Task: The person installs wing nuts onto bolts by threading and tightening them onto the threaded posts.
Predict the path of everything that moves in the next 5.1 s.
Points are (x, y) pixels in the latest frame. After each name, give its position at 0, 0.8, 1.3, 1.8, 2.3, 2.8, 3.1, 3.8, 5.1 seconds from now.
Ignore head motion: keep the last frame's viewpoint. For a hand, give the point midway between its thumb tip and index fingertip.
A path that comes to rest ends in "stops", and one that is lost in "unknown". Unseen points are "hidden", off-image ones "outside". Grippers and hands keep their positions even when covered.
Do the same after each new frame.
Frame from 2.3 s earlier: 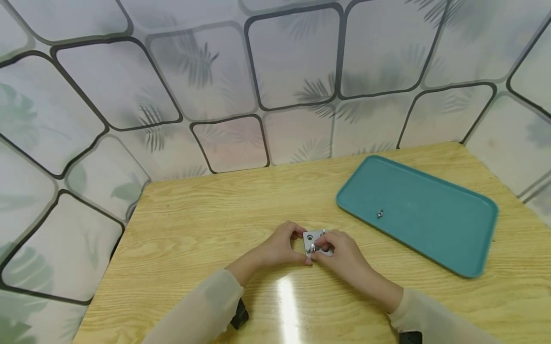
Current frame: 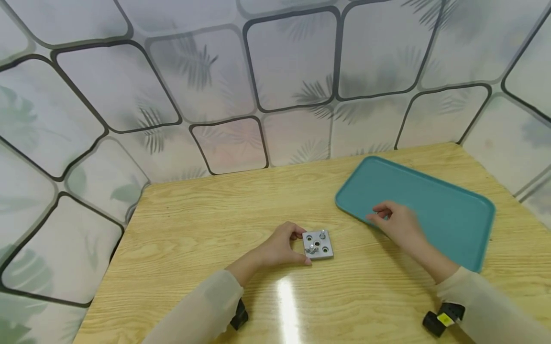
silver wing nut: (379, 213) (380, 211) (379, 212) (379, 206) (375, 206) (356, 215) (343, 220) (325, 228) (323, 230)
right hand: (370, 214) (377, 214) (381, 215) (383, 209) (378, 208) (360, 217) (347, 221) (329, 225) (326, 228)

